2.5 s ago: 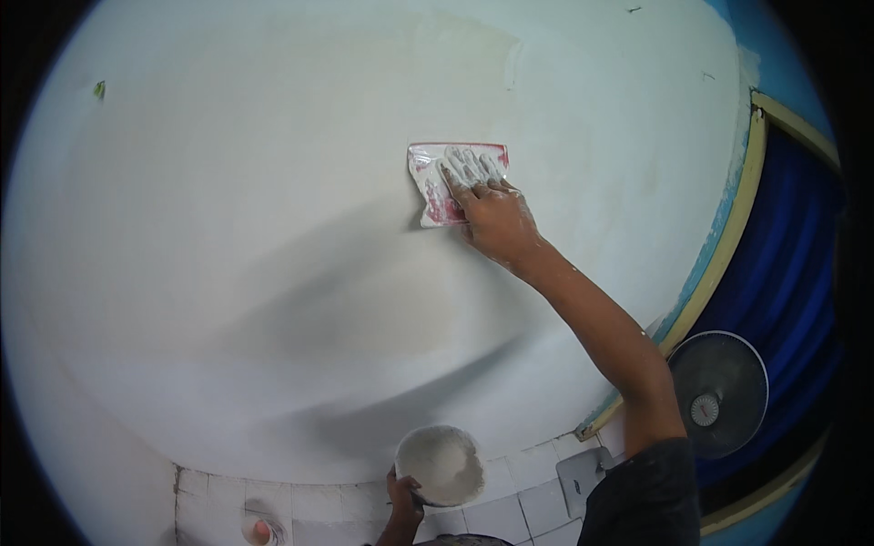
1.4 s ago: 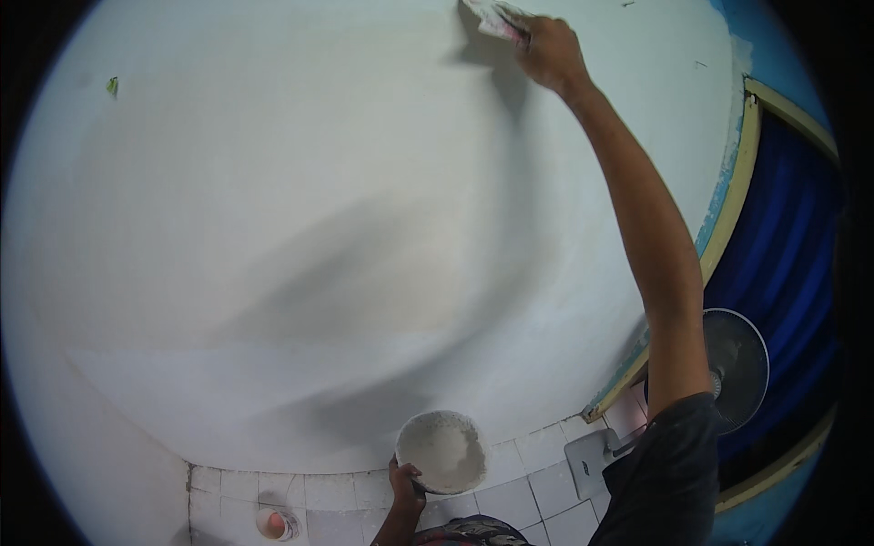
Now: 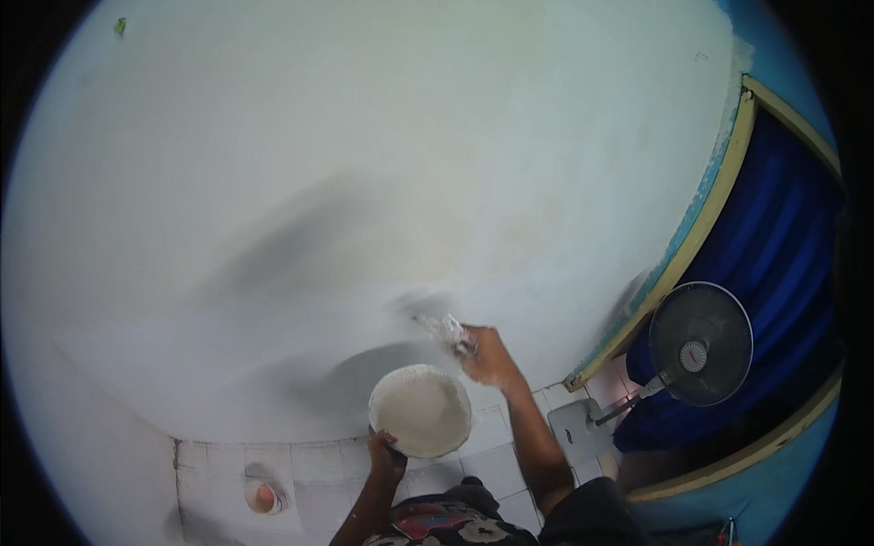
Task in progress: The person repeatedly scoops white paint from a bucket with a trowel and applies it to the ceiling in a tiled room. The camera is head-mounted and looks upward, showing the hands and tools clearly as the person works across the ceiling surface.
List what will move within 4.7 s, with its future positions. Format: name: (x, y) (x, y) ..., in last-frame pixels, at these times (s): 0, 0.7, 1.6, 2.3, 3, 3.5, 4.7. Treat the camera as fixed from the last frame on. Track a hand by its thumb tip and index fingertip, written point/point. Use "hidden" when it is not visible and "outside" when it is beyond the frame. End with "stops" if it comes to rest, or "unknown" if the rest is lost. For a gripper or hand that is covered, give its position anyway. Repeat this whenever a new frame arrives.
red paint-covered trowel: (445, 332) (468, 391) (471, 391) (534, 38) (526, 16) (623, 24) (578, 120)
bucket of white paint: (421, 411) (460, 405) (466, 403) (475, 399) (476, 398) (483, 399) (483, 408)
left hand: (391, 437)/(390, 412) (436, 433)/(425, 405) (444, 431)/(427, 407) (454, 427)/(436, 403) (456, 422)/(436, 399) (465, 420)/(444, 397) (465, 429)/(443, 406)
right hand: (458, 352)/(447, 337) (483, 413)/(476, 388) (488, 403)/(474, 392) (533, 75)/(526, 37) (539, 17)/(541, 18) (623, 42)/(622, 31) (588, 128)/(590, 126)

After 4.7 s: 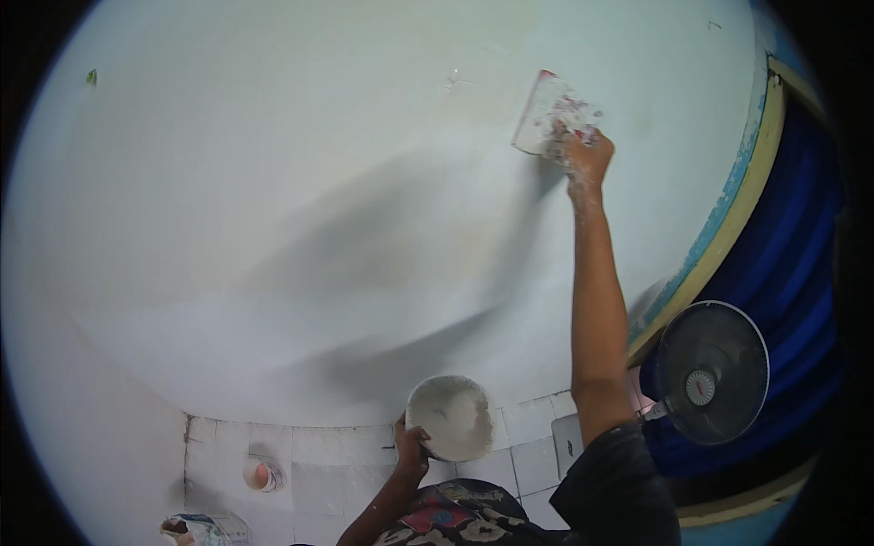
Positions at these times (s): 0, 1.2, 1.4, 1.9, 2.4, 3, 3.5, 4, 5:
red paint-covered trowel: (550, 115) (505, 30) (488, 85) (469, 120) (434, 244) (519, 213) (498, 173) (479, 185) (466, 242)
bucket of white paint: (449, 418) (447, 428) (443, 431) (450, 426) (446, 429) (440, 435) (442, 437) (443, 429) (440, 437)
left hand: (426, 438)/(412, 411) (424, 446)/(408, 424) (421, 448)/(404, 428) (424, 445)/(411, 423) (426, 452)/(408, 432) (420, 452)/(401, 432) (422, 453)/(403, 433) (423, 447)/(403, 427) (419, 456)/(402, 437)
right hand: (562, 123)/(566, 120) (511, 59)/(504, 31) (496, 116)/(486, 79) (486, 154)/(473, 117) (434, 276)/(430, 255) (522, 226)/(526, 215) (502, 200)/(495, 162) (475, 227)/(474, 186) (463, 270)/(461, 239)

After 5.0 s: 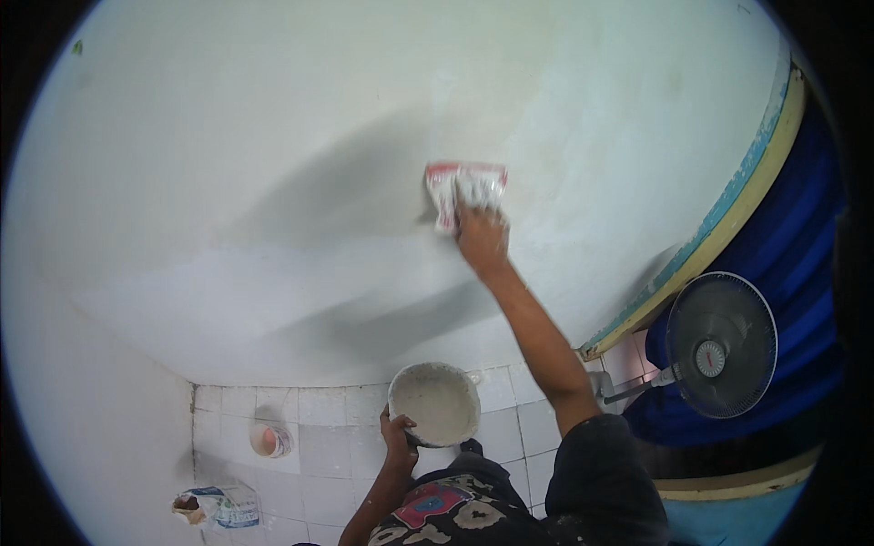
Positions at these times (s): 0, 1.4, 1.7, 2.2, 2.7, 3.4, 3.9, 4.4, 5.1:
red paint-covered trowel: (463, 191) (477, 374) (518, 402) (466, 389) (450, 391) (472, 176) (423, 250) (537, 179) (422, 176)
bucket of white paint: (434, 404) (425, 394) (426, 392) (441, 400) (447, 407) (427, 400) (410, 421) (412, 432) (431, 446)
left hand: (411, 425)/(395, 402) (390, 416)/(397, 393) (390, 419)/(398, 394) (417, 431)/(407, 399) (421, 439)/(406, 404) (401, 430)/(391, 400) (382, 445)/(374, 419) (382, 450)/(375, 419) (409, 466)/(394, 441)
right hand: (459, 223)/(457, 188) (494, 401)/(468, 377) (536, 425)/(517, 409) (479, 413)/(472, 372) (461, 409)/(459, 391) (472, 211)/(472, 177) (427, 270)/(422, 245) (534, 198)/(540, 186) (438, 192)/(431, 161)

